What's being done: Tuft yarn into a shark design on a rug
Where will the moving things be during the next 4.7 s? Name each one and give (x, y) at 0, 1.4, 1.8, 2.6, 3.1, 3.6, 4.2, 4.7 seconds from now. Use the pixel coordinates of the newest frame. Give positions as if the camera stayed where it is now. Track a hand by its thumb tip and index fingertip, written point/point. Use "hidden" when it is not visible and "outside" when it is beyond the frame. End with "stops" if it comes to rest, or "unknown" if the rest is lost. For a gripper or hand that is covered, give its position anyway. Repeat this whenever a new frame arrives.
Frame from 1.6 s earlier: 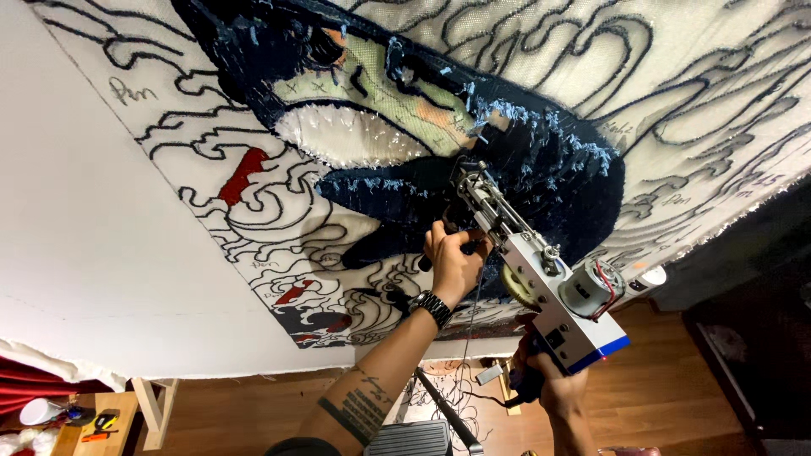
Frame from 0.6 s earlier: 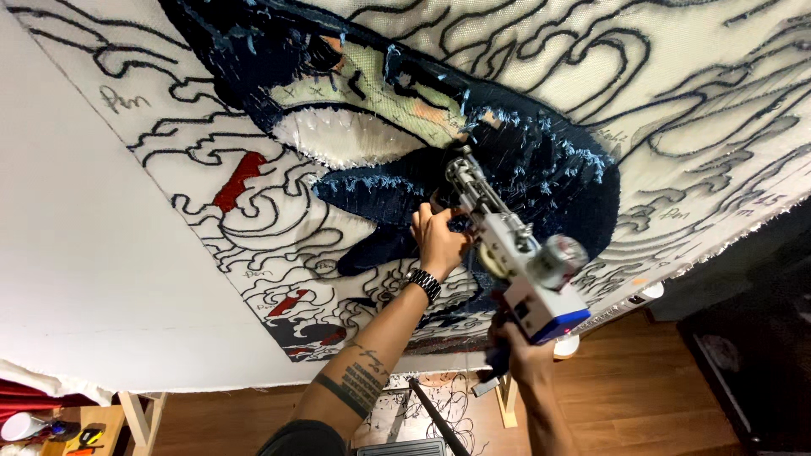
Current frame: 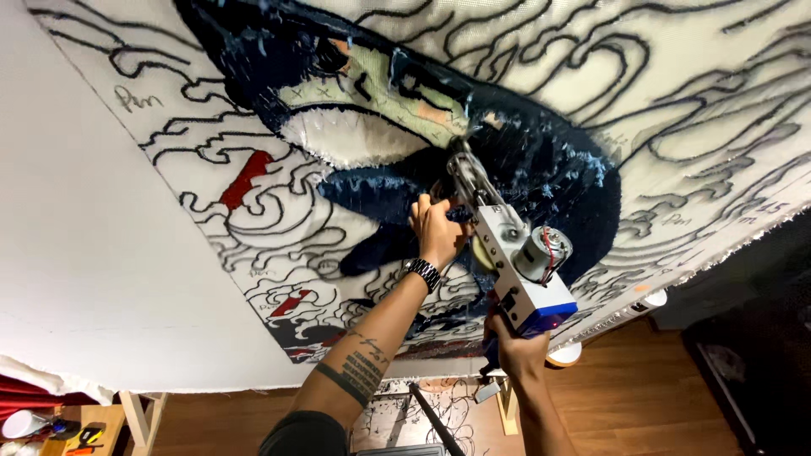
silver and blue tufting gun: (511, 248) (630, 330) (565, 298) (504, 260) (528, 251) (507, 256) (504, 256) (507, 249)
left hand: (475, 215)/(466, 205) (558, 274)/(546, 268) (507, 264)/(497, 267) (457, 242)/(465, 232) (482, 231)/(471, 231) (471, 230)/(455, 229) (469, 232)/(456, 216) (469, 220)/(462, 210)

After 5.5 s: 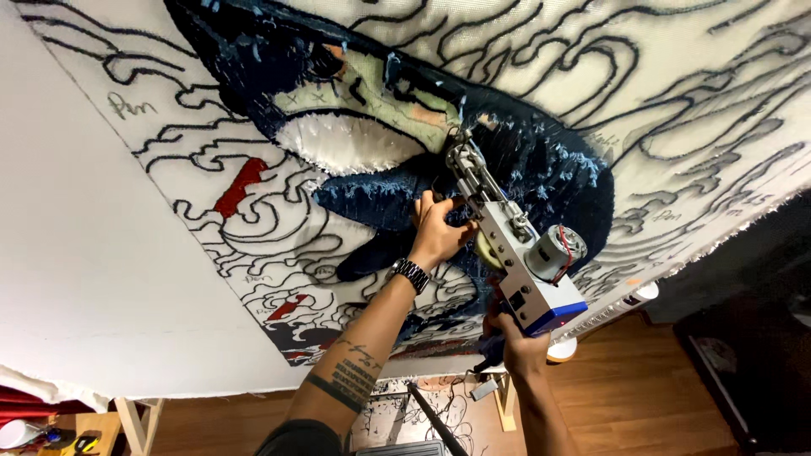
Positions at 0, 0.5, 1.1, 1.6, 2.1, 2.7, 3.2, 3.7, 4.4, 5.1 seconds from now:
silver and blue tufting gun: (514, 243) (552, 300) (544, 301) (528, 274) (479, 258) (465, 262) (498, 254) (493, 253) (502, 240) (537, 257)
left hand: (475, 219)/(470, 213) (500, 254)/(493, 256) (492, 263)/(489, 264) (485, 248)/(482, 246) (441, 227)/(446, 222) (431, 223)/(435, 221) (456, 234)/(440, 214) (457, 230)/(441, 213) (467, 220)/(445, 198) (487, 224)/(475, 220)
right hand: (495, 315)/(497, 306) (540, 381)/(539, 361) (540, 385)/(531, 348) (520, 349)/(521, 325) (482, 341)/(493, 324) (471, 345)/(480, 326) (477, 323)/(475, 318) (468, 323)/(467, 336) (469, 312)/(475, 314) (508, 324)/(521, 322)

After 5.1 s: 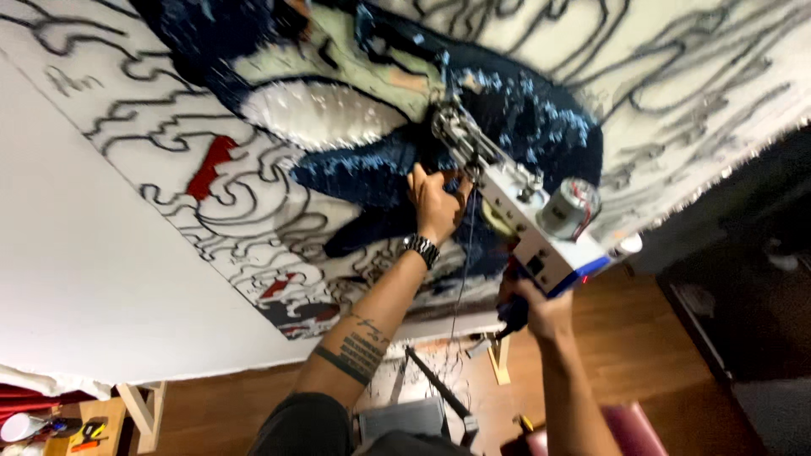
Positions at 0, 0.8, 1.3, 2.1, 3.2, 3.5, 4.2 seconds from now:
silver and blue tufting gun: (522, 213) (721, 337) (650, 345) (590, 335) (642, 258) (611, 252) (559, 250)
left hand: (471, 183)/(459, 179) (584, 270)/(585, 250) (550, 279)/(542, 263) (498, 288)/(491, 275) (524, 225)/(516, 213) (498, 227)/(491, 219) (476, 234)/(468, 226)
right hand: (495, 281)/(507, 278) (696, 420)/(669, 371) (641, 428)/(614, 377) (597, 429)/(569, 370) (651, 344)/(625, 311) (619, 331)/(594, 295) (541, 327)/(533, 300)

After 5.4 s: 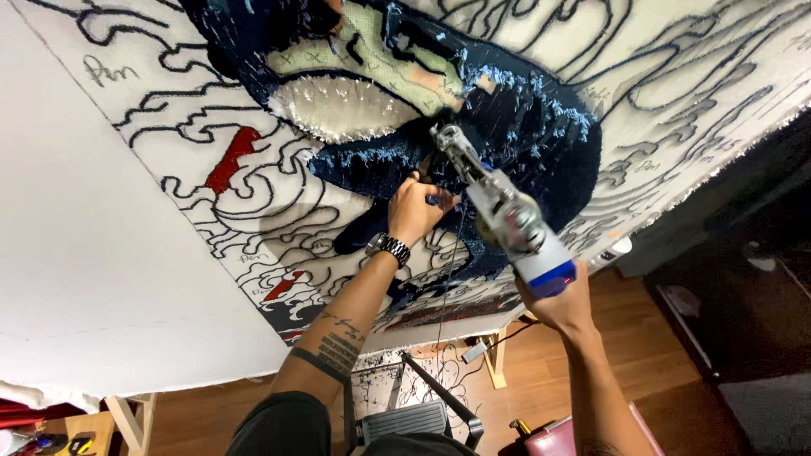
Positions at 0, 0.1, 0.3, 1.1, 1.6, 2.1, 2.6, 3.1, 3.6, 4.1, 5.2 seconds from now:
silver and blue tufting gun: (507, 215) (497, 217) (510, 209) (506, 205) (491, 209) (501, 208) (507, 199) (511, 196) (514, 193) (524, 201) (547, 237)
left hand: (455, 202)/(450, 196) (444, 198)/(442, 193) (445, 192)/(438, 188) (455, 196)/(440, 187) (435, 185)/(427, 180) (452, 187)/(432, 178) (457, 176)/(434, 163) (472, 180)/(450, 165) (474, 182)/(461, 165) (480, 187)/(472, 175) (491, 216)/(481, 217)
right hand: (514, 278)/(530, 261) (517, 281)/(528, 270) (502, 279)/(510, 271) (493, 277)/(493, 266) (486, 274)/(492, 268) (488, 273)/(488, 259) (495, 264)/(498, 250) (495, 262)/(502, 249) (492, 267)/(493, 269) (500, 268)/(506, 280) (540, 311)/(540, 283)

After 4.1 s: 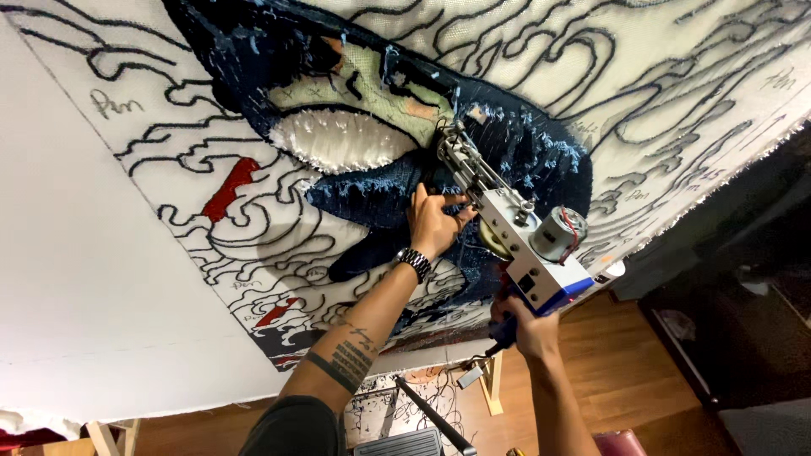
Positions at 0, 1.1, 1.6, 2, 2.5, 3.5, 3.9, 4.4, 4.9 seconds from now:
silver and blue tufting gun: (514, 229) (538, 265) (500, 232) (494, 237) (483, 236) (495, 223) (506, 229) (528, 259) (554, 287)
left hand: (472, 214)/(464, 203) (483, 243)/(473, 243) (463, 222)/(454, 210) (450, 215)/(440, 201) (444, 215)/(432, 198) (454, 199)/(438, 178) (465, 207)/(458, 195) (474, 221)/(471, 219) (492, 246)/(484, 245)
right hand: (491, 296)/(498, 308) (531, 339)/(531, 311) (489, 299)/(494, 297) (471, 302)/(472, 288) (458, 310)/(460, 311) (463, 289)/(474, 296) (477, 290)/(487, 301) (513, 330)/(516, 314) (544, 365)/(541, 332)

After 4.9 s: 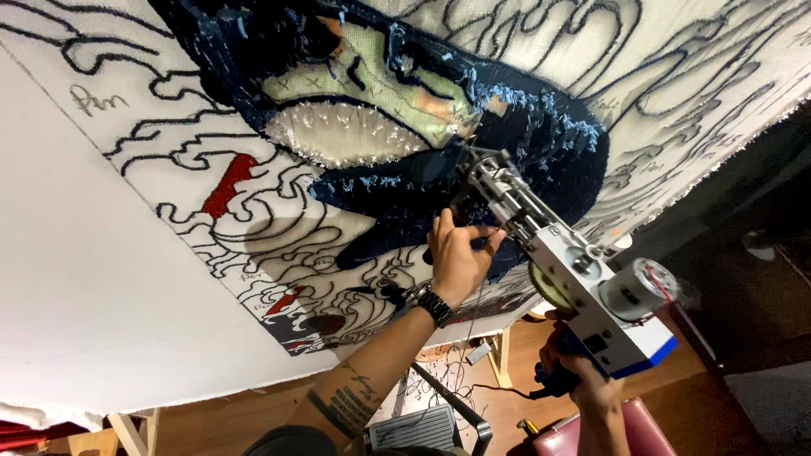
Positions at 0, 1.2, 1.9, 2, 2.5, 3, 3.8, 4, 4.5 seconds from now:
silver and blue tufting gun: (570, 274) (502, 218) (501, 224) (501, 219) (509, 210) (517, 214) (606, 284) (583, 271) (543, 258)
left hand: (504, 233)/(495, 232) (463, 204)/(459, 198) (456, 200)/(446, 184) (458, 197)/(444, 183) (466, 190)/(446, 166) (471, 185)/(461, 176) (538, 232)/(524, 230) (519, 235)/(505, 234) (486, 242)/(480, 243)
right hand: (562, 353)/(557, 319) (510, 285)/(516, 279) (484, 290)/(485, 274) (486, 287)/(487, 276) (484, 283)/(491, 289) (495, 281)/(502, 288) (588, 372)/(571, 326) (577, 354)/(563, 320) (546, 342)/(532, 311)

